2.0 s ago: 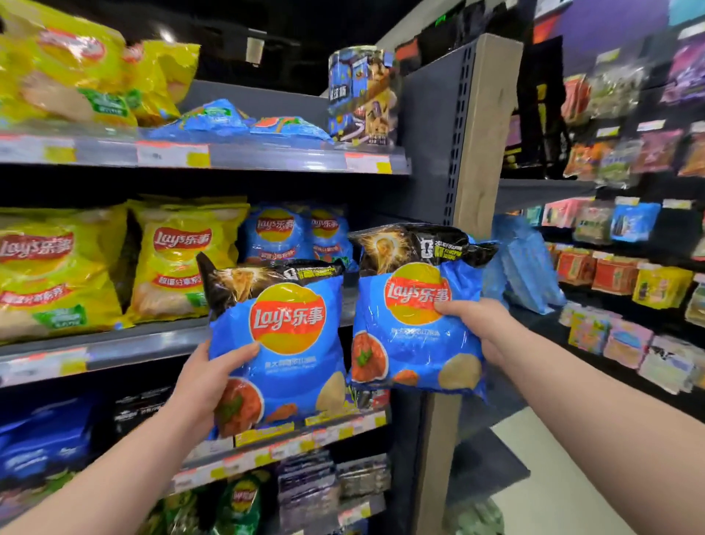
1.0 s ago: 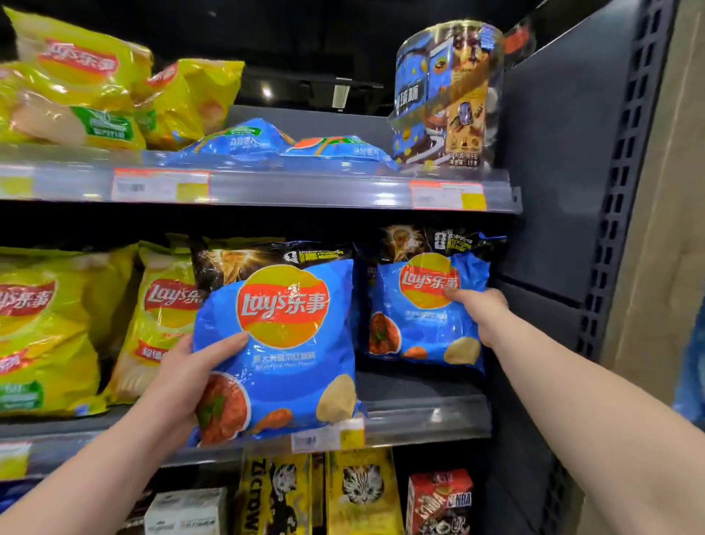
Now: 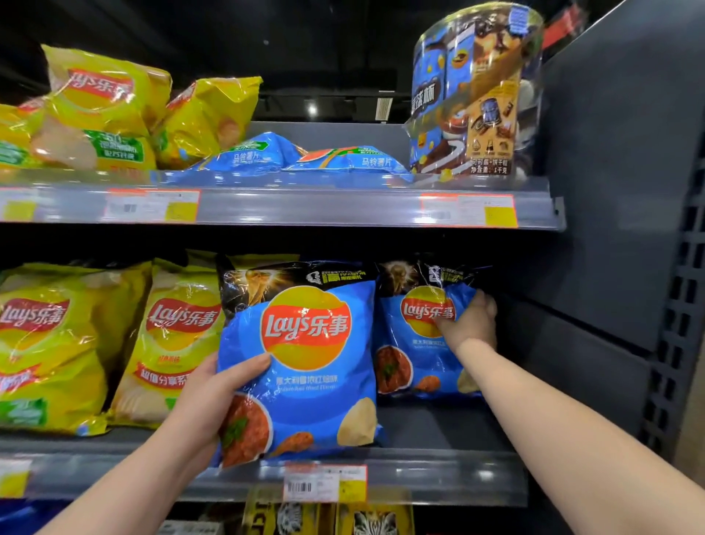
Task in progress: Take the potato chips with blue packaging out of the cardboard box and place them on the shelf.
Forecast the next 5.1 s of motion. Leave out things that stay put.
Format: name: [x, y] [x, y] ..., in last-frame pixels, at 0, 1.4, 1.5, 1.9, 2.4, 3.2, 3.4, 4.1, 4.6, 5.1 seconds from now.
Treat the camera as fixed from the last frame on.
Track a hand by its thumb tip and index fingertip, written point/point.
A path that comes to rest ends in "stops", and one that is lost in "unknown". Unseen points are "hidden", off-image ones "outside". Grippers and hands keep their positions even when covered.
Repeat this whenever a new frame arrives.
blue Lay's chip bag with black top: [300, 359] [338, 338] [339, 335] [342, 333] [359, 331] hidden hidden hidden hidden hidden
blue Lay's chip bag with black top: [427, 329] [443, 324] [443, 324] [443, 324] [443, 324] hidden hidden hidden hidden hidden
left hand: [272, 357]/[270, 344] [313, 325]/[297, 309] [315, 324]/[298, 308] [316, 324]/[291, 304] [278, 337]/[253, 285] unknown
right hand: [436, 316]/[478, 289] [348, 334]/[375, 319] [348, 334]/[372, 316] [347, 328]/[402, 287] [287, 334]/[288, 282] outside unknown

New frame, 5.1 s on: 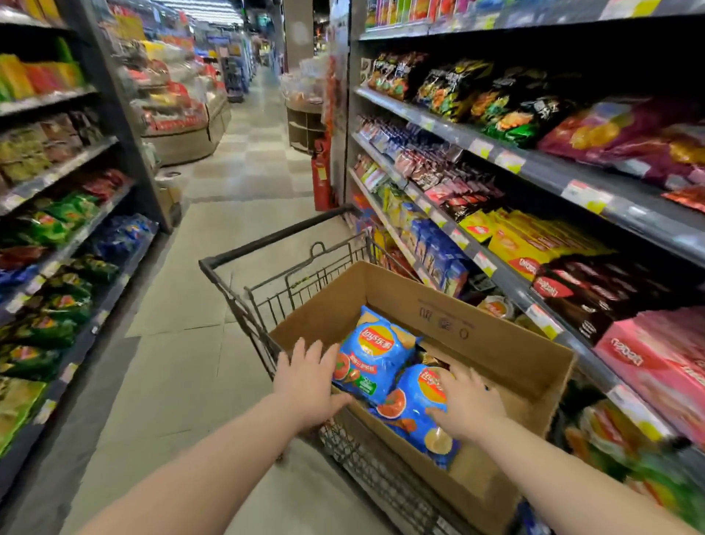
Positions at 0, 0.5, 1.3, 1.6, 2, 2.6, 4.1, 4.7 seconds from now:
blue Lay's chip bag with red banner: [372, 354] [372, 354] [372, 347] [369, 351] [369, 353] [376, 330] hidden hidden
blue Lay's chip bag with black top: [424, 406] [424, 406] [429, 394] [429, 394] [426, 382] [431, 360] hidden hidden
left hand: [353, 390]/[335, 335] [358, 357]/[353, 322] [373, 344]/[350, 338] [368, 351]/[357, 344] [369, 353]/[362, 350] [373, 329]/[369, 318] unknown
right hand: [423, 403]/[433, 364] [427, 392]/[449, 370] [442, 412]/[461, 412] [439, 407]/[458, 414] [432, 392]/[447, 401] [439, 375]/[462, 377] unknown

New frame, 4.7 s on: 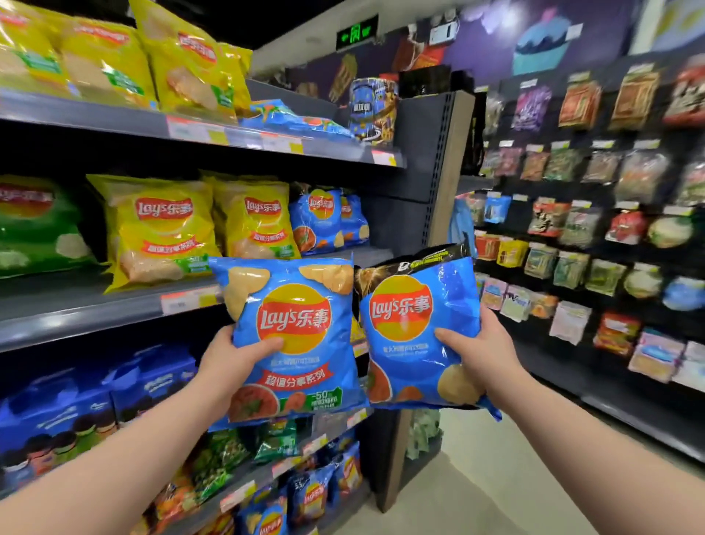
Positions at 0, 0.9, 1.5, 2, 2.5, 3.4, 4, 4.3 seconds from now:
blue Lay's chip bag with red banner: [290, 336] [302, 257] [299, 237] [294, 232] [296, 228] [302, 223] [304, 230] [307, 230]
blue Lay's chip bag with black top: [421, 329] [402, 224] [388, 207] [376, 208] stops
left hand: [283, 335]/[261, 325] [328, 241]/[319, 236] [337, 220]/[323, 217] [326, 213]/[312, 212] [332, 210]/[316, 209] [336, 209]/[318, 207] [334, 215]/[306, 209] [336, 215]/[299, 201]
right hand: [438, 331]/[453, 310] [409, 217]/[415, 214] [395, 203]/[394, 200] [384, 206]/[383, 201] [376, 211]/[388, 199] [370, 218]/[384, 184] [369, 233]/[375, 198] [371, 227]/[376, 198]

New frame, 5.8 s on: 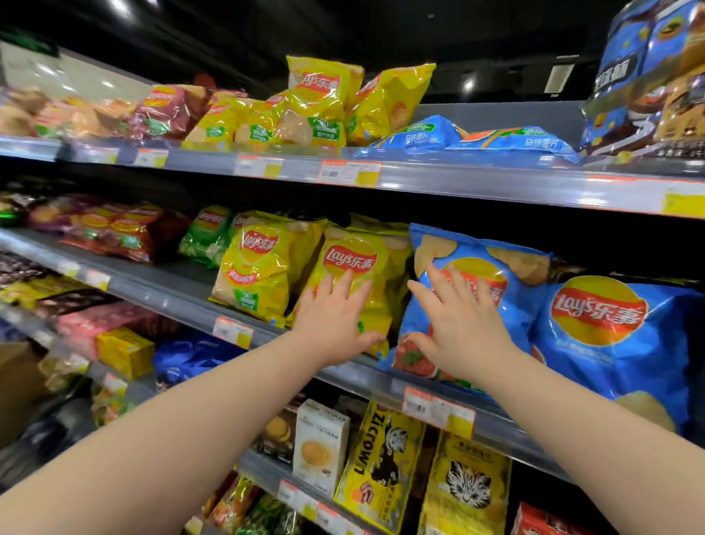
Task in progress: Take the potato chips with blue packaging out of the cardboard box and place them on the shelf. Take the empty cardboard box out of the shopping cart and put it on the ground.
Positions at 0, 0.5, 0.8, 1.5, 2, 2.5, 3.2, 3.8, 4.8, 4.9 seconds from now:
open brown cardboard box: [15, 388] [15, 388] [15, 388] [15, 388] [15, 388] [15, 388] outside outside outside outside
left hand: [385, 329]/[371, 272] [171, 391]/[149, 330] outside outside outside outside outside outside outside outside
right hand: [410, 343]/[413, 288] [220, 378]/[228, 320] [29, 420]/[51, 357] outside outside outside outside outside/[2, 377] outside outside

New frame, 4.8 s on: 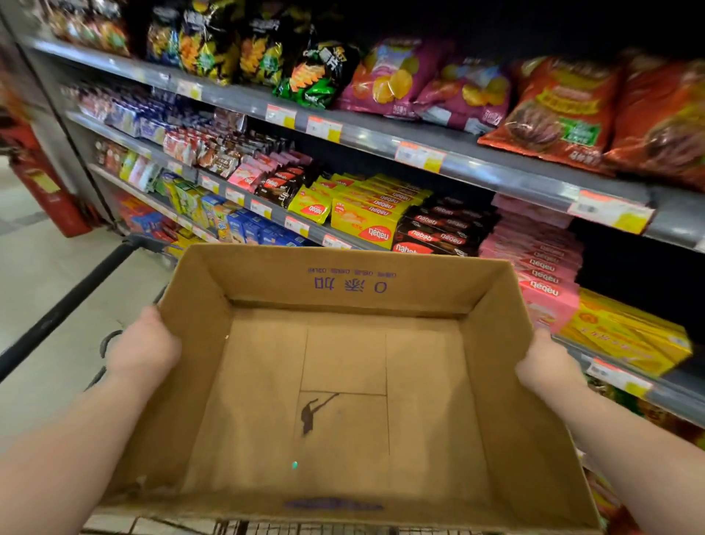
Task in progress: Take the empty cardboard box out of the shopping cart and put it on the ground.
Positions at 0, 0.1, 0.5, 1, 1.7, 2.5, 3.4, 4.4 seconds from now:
open brown cardboard box: [347, 386] [362, 380] [513, 442] outside hidden hidden hidden hidden
left hand: [164, 340]/[156, 322] [174, 328]/[161, 306] [284, 318]/[267, 297] outside/[675, 460] outside unknown
right hand: [529, 363]/[536, 343] [555, 360]/[566, 341] outside unknown

